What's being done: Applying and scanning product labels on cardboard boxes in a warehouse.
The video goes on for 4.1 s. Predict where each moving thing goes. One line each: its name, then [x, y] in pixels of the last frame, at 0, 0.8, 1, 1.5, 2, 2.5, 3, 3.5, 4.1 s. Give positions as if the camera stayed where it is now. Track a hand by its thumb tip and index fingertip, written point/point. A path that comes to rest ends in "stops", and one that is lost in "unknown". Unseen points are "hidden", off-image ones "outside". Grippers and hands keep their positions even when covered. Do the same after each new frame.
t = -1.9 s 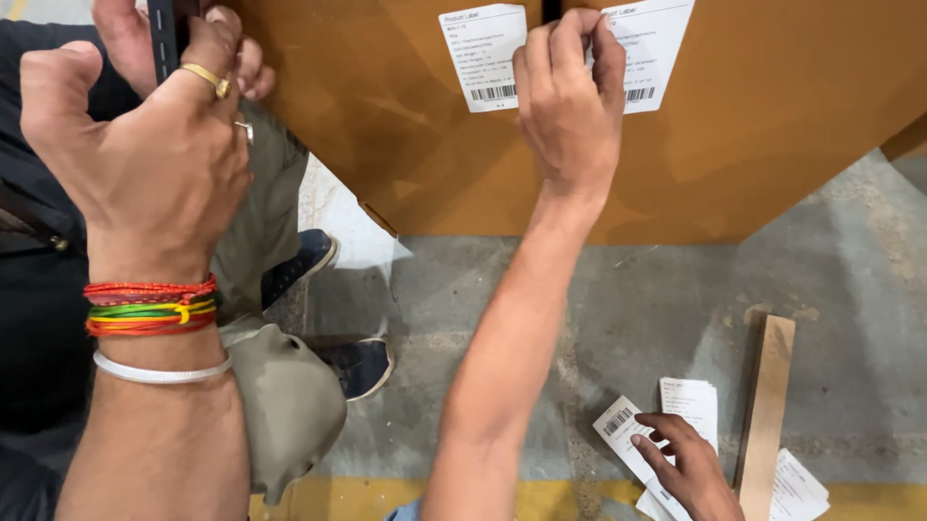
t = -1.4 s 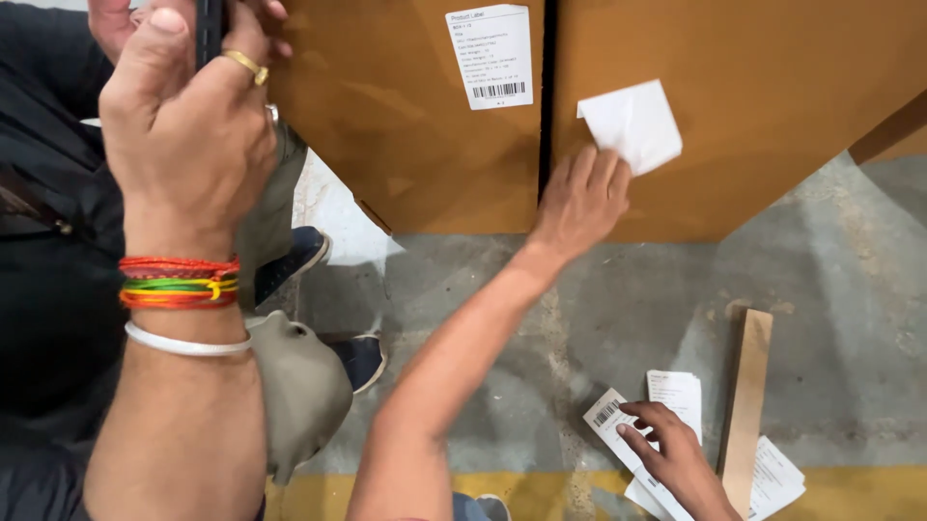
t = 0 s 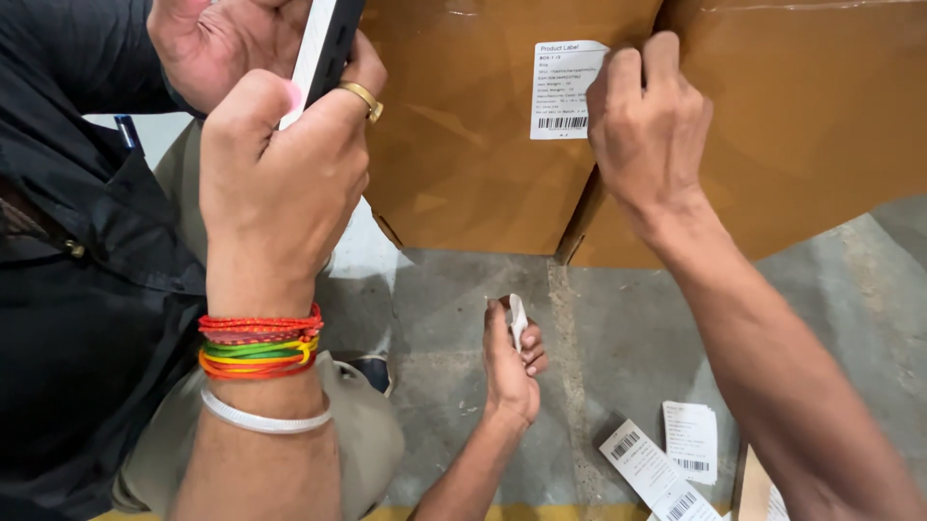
white barcode product label: [517, 321] [524, 306] [555, 326] [639, 412] outside outside outside outside outside
white barcode product label: [566, 90] [547, 213] [570, 398] [655, 417] outside outside outside outside outside
left hand: [489, 304]/[520, 309] [499, 296]/[515, 286] [497, 315]/[545, 304] [645, 368]/[676, 381] outside outside outside outside outside
right hand: [614, 77]/[621, 85] [569, 280]/[577, 261] [589, 396]/[595, 375] [660, 440]/[691, 386] outside outside outside outside outside

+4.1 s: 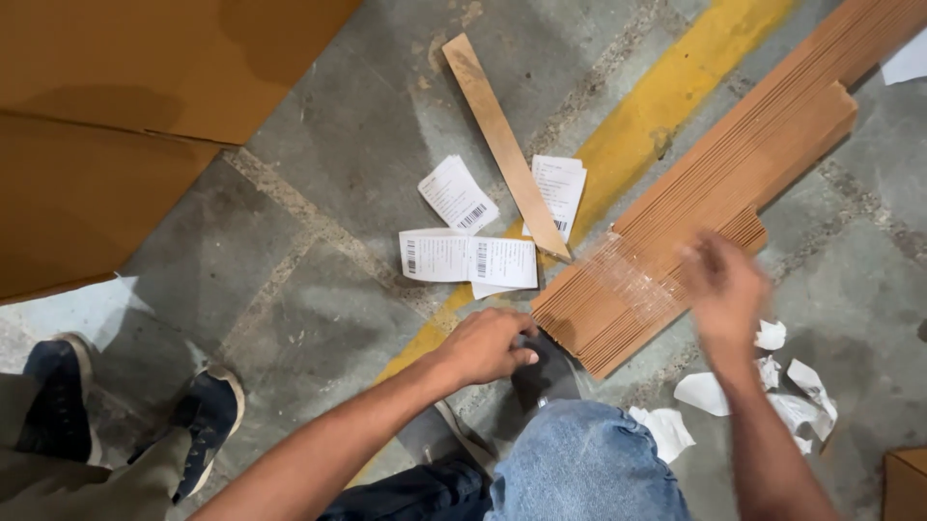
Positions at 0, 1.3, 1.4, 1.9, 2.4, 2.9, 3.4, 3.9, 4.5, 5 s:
white barcode product label: [558, 194] [566, 173] [477, 232] [257, 426] [255, 474] [258, 487] [274, 453] [183, 384] [142, 405] [176, 389]
left hand: [532, 359]/[531, 334] [499, 303]/[469, 238] [473, 286]/[427, 218] [312, 380]/[308, 342] [315, 436]/[309, 397] [324, 448]/[327, 408] [318, 444]/[304, 415] [245, 412]/[244, 387] [229, 425]/[229, 402] [244, 410]/[247, 391]
right hand: [686, 256]/[703, 238] [591, 181]/[620, 129] [520, 212]/[532, 145] [337, 332]/[304, 297] [333, 388]/[334, 386] [330, 418]/[325, 408] [359, 381]/[361, 387] [302, 360]/[295, 352] [282, 388]/[267, 378] [290, 377]/[282, 374]

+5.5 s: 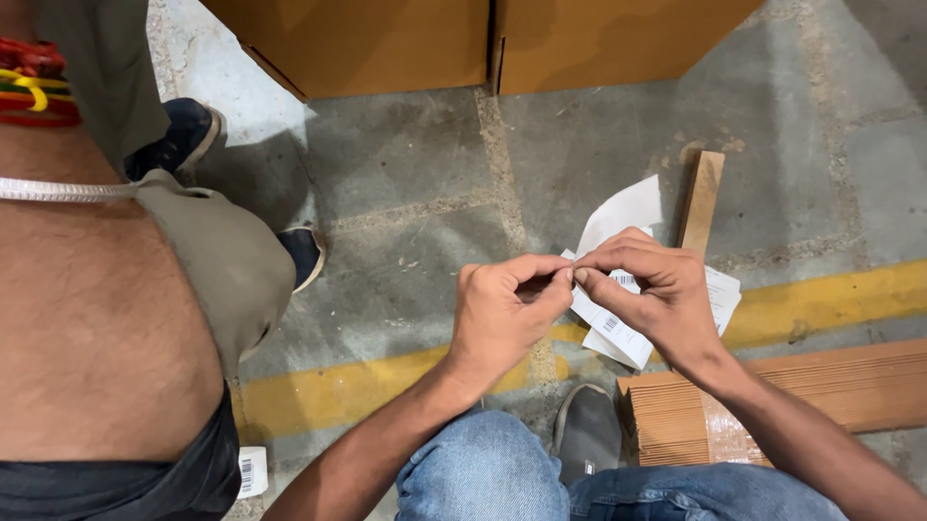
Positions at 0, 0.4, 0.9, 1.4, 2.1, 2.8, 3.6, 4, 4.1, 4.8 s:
white barcode product label: [620, 219] [621, 221] [591, 265] [515, 257] [541, 138] outside outside outside outside outside
white label backing paper: hidden hidden [637, 209] [556, 483] hidden hidden hidden hidden hidden hidden
left hand: [566, 275]/[567, 261] [572, 274]/[571, 261] [547, 275]/[553, 264] [456, 268]/[470, 267] [400, 175]/[414, 144] outside outside outside outside outside
right hand: [584, 280]/[578, 267] [584, 276]/[580, 267] [658, 257]/[650, 253] [624, 423]/[597, 404] [541, 162]/[534, 146] outside outside outside outside outside

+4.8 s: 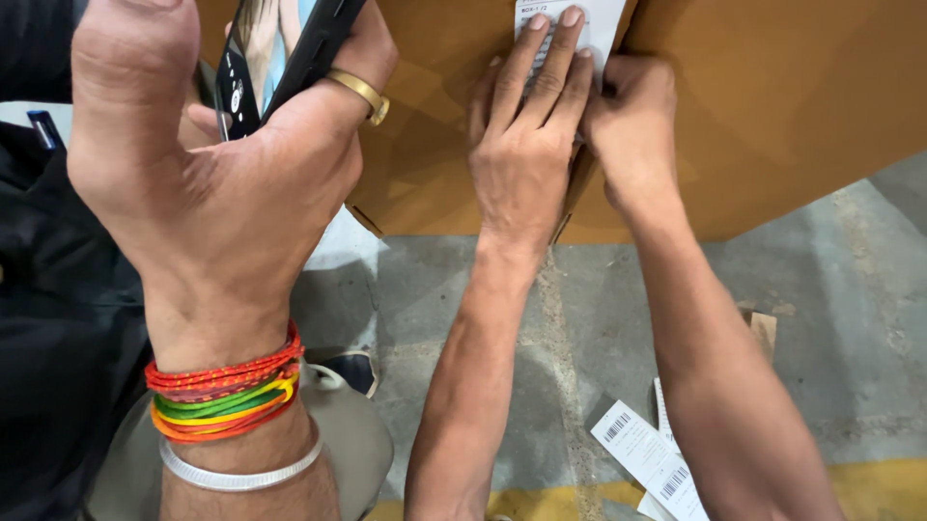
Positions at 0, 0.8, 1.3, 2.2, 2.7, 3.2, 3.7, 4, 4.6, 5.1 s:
white barcode product label: [565, 51] [569, 44] [544, 40] hidden hidden hidden hidden hidden hidden hidden
white barcode product label: [663, 410] [663, 410] [663, 410] [663, 410] [663, 410] [683, 419] [743, 431] [734, 468] [737, 480] [725, 482]
left hand: [574, 94]/[585, 54] [576, 95]/[584, 61] [534, 148]/[540, 122] [636, 458]/[659, 438] [628, 459]/[660, 433] [639, 446]/[653, 432] [638, 447]/[643, 423] [725, 445]/[713, 408] [739, 465]/[755, 409] [724, 474]/[761, 399]
right hand: [584, 81]/[576, 94] [584, 83]/[573, 96] [560, 175]/[550, 171] [733, 458]/[736, 438] [695, 432]/[690, 426] [693, 429]/[694, 436] [746, 445]/[743, 438] [742, 485]/[733, 467] [776, 496]/[759, 483] [744, 501]/[729, 495]

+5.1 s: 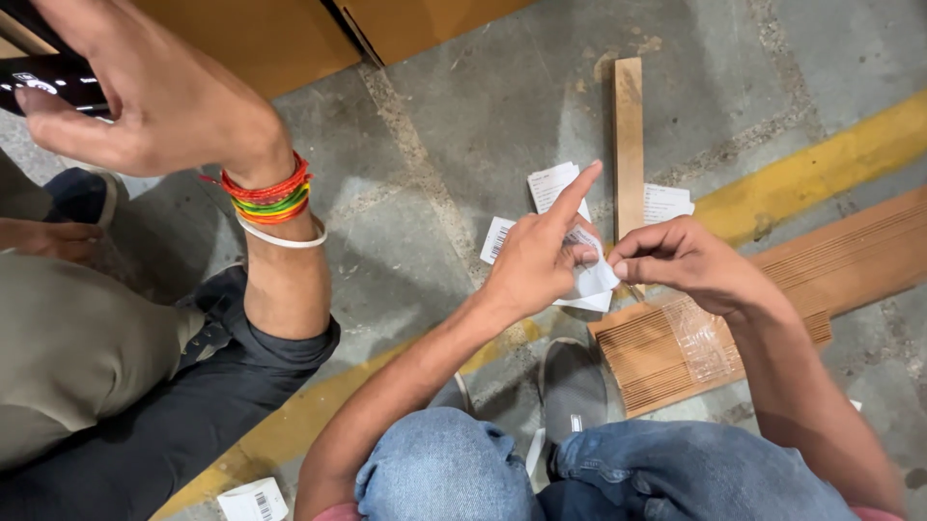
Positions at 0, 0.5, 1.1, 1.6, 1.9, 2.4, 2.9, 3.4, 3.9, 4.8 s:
white barcode product label: [588, 263] [593, 236] [626, 210] [627, 212] [626, 213] [626, 214] [627, 218] [615, 215] [601, 220] [558, 181]
left hand: [583, 257]/[597, 162] [586, 239]/[578, 219] [592, 244]/[591, 230] [587, 243]/[589, 229] [583, 243]/[587, 231] [584, 253]/[593, 232] [585, 249]/[591, 231] [590, 254]/[591, 235] [580, 249]/[580, 234] [488, 178]/[494, 176]
right hand: [623, 269]/[611, 270] [612, 250]/[600, 249] [607, 243]/[595, 243] [599, 252]/[594, 243] [596, 253]/[591, 243] [597, 251]/[595, 243] [594, 255]/[592, 246] [596, 251]/[588, 243] [589, 244]/[584, 242] [714, 315]/[786, 269]

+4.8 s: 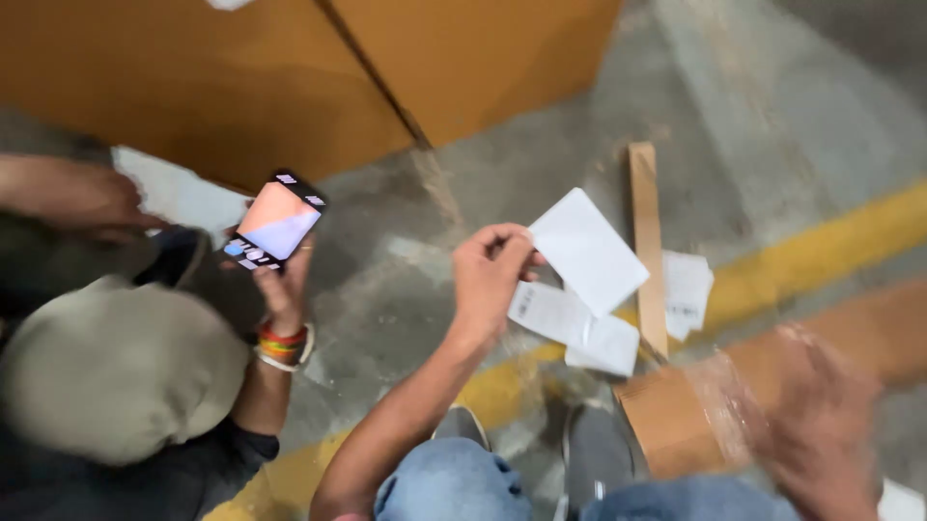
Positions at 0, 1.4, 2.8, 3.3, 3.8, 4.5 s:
white barcode product label: [587, 250] outside outside outside outside hidden
left hand: [525, 237]/[531, 237] outside outside outside [391, 50]/[304, 1] [445, 133]/[408, 70]
right hand: [732, 395]/[798, 354] outside outside [391, 1]/[420, 31] outside/[414, 2] [489, 81]/[527, 114]

